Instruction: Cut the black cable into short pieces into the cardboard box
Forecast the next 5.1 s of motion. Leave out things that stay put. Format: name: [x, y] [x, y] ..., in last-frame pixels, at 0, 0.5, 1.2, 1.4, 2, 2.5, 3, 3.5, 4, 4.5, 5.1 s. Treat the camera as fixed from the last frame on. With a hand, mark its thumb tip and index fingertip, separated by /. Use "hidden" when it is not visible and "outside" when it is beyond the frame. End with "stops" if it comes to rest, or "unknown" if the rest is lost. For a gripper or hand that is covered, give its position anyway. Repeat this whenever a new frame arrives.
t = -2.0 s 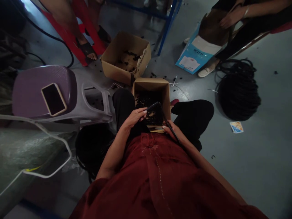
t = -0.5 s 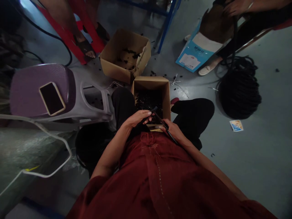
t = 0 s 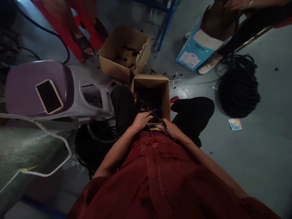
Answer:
large black-handled scissors: [162, 123] [162, 123] [162, 123] [162, 123] [163, 118] [163, 114] [165, 111] [167, 105] [163, 107] [165, 105] [167, 105]
black cable: [150, 114] [150, 115] [150, 114] [151, 114] [151, 114] [154, 115] [156, 115] [156, 112] [155, 113] [149, 116] [145, 110]
left hand: [152, 117]/[154, 115] [152, 117]/[154, 116] [152, 117]/[152, 120] [152, 117]/[151, 120] [154, 118]/[152, 123] [154, 116]/[156, 113] [154, 115]/[156, 109] [155, 110]/[153, 105] [154, 112]/[153, 109] [148, 121]/[149, 120] [143, 114]/[145, 113]
right hand: [158, 127]/[159, 123] [160, 127]/[160, 125] [160, 127]/[161, 126] [159, 127]/[160, 125] [160, 123]/[162, 123] [158, 120]/[159, 118] [160, 119]/[162, 116] [160, 113]/[161, 107] [157, 114]/[158, 108] [157, 111]/[159, 106] [158, 110]/[161, 106]

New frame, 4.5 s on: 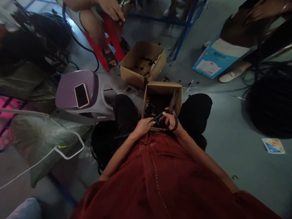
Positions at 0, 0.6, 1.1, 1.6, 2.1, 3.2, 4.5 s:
large black-handled scissors: [172, 108] [174, 108] [170, 116] [167, 122] [166, 121] [165, 120] [167, 115]
black cable: [156, 118] [152, 111] [152, 102] [155, 107] [155, 109] [155, 111] [154, 111]
left hand: [154, 122]/[156, 121] [150, 115]/[152, 115] [151, 105]/[152, 105] [154, 111]/[155, 110] [154, 113]/[155, 114] stops
right hand: [163, 114]/[166, 110] [165, 113]/[168, 109] [165, 122]/[166, 118] [161, 123]/[161, 117] [160, 123]/[161, 117] [161, 122]/[161, 120] [164, 118]/[165, 118]

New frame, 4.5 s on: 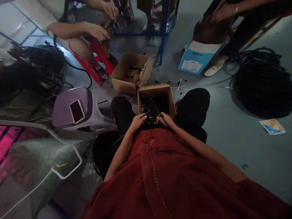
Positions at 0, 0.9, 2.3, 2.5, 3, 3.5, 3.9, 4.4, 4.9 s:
large black-handled scissors: [160, 115] [160, 108] [158, 117] [159, 117] [159, 118] [159, 118] [159, 118] [159, 116] [163, 109]
black cable: [147, 113] [151, 118] [142, 106] [144, 107] [145, 109] [146, 111] [145, 111] [145, 111] [148, 113]
left hand: [146, 117]/[147, 114] [150, 119]/[152, 119] [140, 111]/[141, 108] [142, 112]/[143, 109] [144, 114]/[146, 111] [145, 115]/[147, 114] [144, 115]/[146, 114] [144, 114]/[145, 113] [146, 117]/[149, 112]
right hand: [158, 118]/[158, 118] [155, 117]/[156, 110] [155, 121]/[155, 115] [154, 121]/[155, 114] [155, 120]/[154, 116] [156, 121]/[156, 119] [156, 121]/[156, 120] [157, 120]/[158, 120] [158, 114]/[159, 113]

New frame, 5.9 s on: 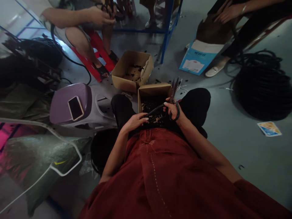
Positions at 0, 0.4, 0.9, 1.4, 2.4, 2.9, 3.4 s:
large black-handled scissors: [173, 99] [171, 99] [168, 100] [166, 103] [158, 117] stops
black cable: [153, 111] [154, 110] [153, 112] [152, 113] [141, 107] [143, 108] [144, 110]
left hand: [148, 119]/[150, 116] [150, 114]/[152, 113] [150, 116]/[150, 118] [149, 116]/[150, 116] [138, 111]/[141, 111] [141, 112]/[143, 112] [143, 114]/[145, 116]
right hand: [164, 103]/[168, 100] [162, 104]/[165, 101] [161, 106]/[162, 102] [160, 107]/[162, 104] [155, 122]/[155, 119] [152, 120]/[153, 118] [154, 119]/[154, 119]

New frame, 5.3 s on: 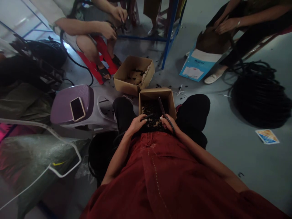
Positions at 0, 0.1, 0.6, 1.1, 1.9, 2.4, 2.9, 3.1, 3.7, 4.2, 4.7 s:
large black-handled scissors: [164, 114] [164, 114] [166, 109] [163, 115] [161, 121] stops
black cable: [147, 117] [148, 116] [153, 117] [145, 109] [146, 113] [146, 114] [146, 115] [147, 115] [146, 115] [146, 116] [146, 118]
left hand: [146, 120]/[148, 116] [147, 121]/[148, 116] [150, 121]/[152, 124] [142, 115]/[144, 118] [144, 117]/[146, 120] [145, 117]/[145, 123] [146, 118]/[145, 124] [146, 118]/[146, 124] [146, 119]/[146, 122] [146, 119]/[146, 123] [146, 121]/[145, 125]
right hand: [161, 118]/[161, 119] [160, 117]/[161, 117] [159, 113]/[161, 109] [159, 119]/[160, 118] [157, 124]/[157, 121] [156, 124]/[156, 122] [157, 123]/[157, 124] stops

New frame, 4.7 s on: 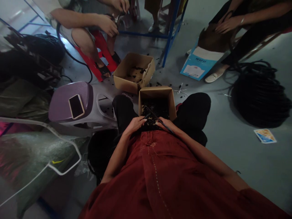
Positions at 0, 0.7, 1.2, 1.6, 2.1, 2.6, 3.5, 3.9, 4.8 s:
black cable: [146, 116] [139, 110] [141, 110] [144, 111] [145, 113] [146, 114] [144, 116] [146, 117] [148, 118]
left hand: [146, 120]/[145, 124] [138, 111]/[143, 113] [141, 112]/[143, 113] [144, 114]/[146, 117] [145, 116]/[145, 121] [145, 116]/[146, 122] [144, 118]/[146, 121] [147, 120]/[147, 122] [148, 121]/[147, 124]

